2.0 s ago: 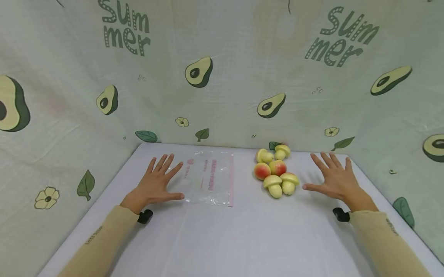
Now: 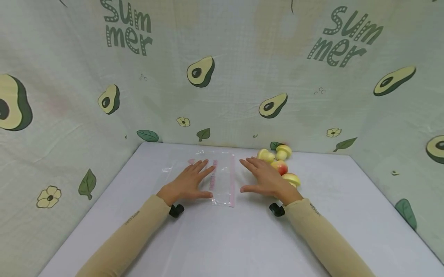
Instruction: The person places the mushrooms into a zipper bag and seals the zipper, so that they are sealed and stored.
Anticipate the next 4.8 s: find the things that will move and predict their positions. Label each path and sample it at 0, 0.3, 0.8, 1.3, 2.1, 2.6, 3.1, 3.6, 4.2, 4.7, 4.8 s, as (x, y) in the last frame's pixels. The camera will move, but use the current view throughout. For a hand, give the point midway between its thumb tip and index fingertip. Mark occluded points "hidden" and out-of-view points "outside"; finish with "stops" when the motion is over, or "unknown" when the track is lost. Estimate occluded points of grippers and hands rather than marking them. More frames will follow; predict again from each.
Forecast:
right hand: (242, 177) (240, 178) (237, 178) (232, 180) (232, 182) (231, 183) (231, 183) (229, 179) stops

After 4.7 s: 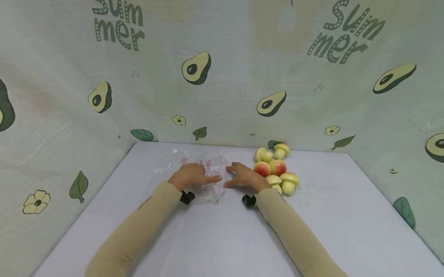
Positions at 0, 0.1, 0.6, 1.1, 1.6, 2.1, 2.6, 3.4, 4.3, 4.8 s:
left hand: (211, 180) (212, 180) (213, 176) (219, 180) (221, 179) (218, 169) (220, 171) stops

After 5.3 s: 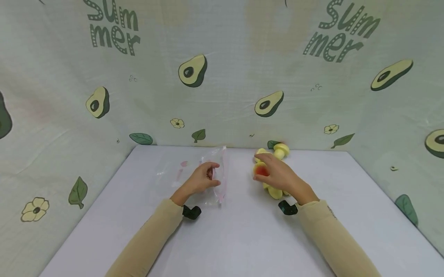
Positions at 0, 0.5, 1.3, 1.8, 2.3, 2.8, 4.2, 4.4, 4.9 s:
yellow toy mushroom with red-tipped cap: (274, 189) (274, 189) (273, 188) (271, 186) (268, 186) (268, 186) (256, 185) (252, 183) (241, 179)
right hand: (256, 169) (267, 178) (272, 186) (271, 189) (269, 189) (269, 188) (258, 187) (253, 185) (242, 180)

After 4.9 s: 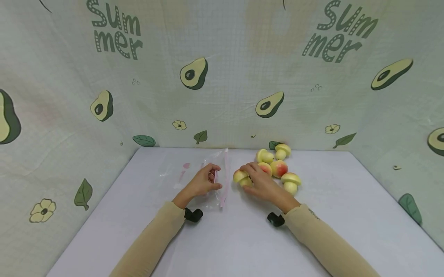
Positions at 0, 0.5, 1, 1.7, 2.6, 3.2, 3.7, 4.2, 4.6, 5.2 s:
yellow toy mushroom with red-tipped cap: (242, 178) (234, 172) (229, 170) (226, 168) (225, 169) (225, 169) (222, 169) stops
right hand: (243, 180) (235, 173) (230, 169) (229, 168) (227, 171) stops

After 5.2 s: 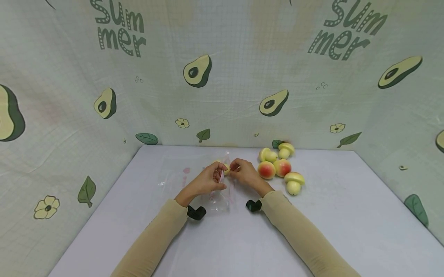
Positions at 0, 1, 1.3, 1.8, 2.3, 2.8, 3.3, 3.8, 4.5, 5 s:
yellow toy mushroom with red-topped cap: (266, 170) (266, 170) (266, 170) (266, 170) (266, 170) (263, 170) (260, 171) (254, 172) (250, 173) (250, 174)
right hand: (231, 173) (242, 168) (246, 168) (253, 166) (259, 167) (262, 168) (260, 171) (256, 173) stops

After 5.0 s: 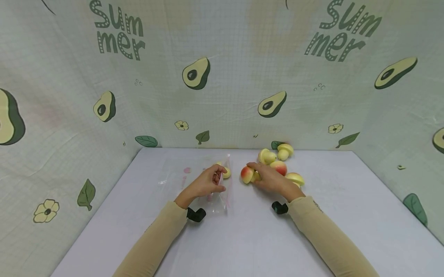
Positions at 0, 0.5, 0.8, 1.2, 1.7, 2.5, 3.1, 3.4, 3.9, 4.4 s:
yellow toy mushroom with red-tipped cap: (223, 171) (223, 171) (223, 171) (223, 171) (223, 171) (214, 168) (211, 168) (209, 168) stops
yellow toy mushroom with red-topped cap: (249, 175) (248, 175) (246, 175) (242, 174) (237, 173) (233, 172) (231, 171) stops
right hand: (252, 175) (251, 175) (250, 175) (245, 174) (240, 173) (236, 172) (233, 171) (234, 172) (231, 172) (230, 173)

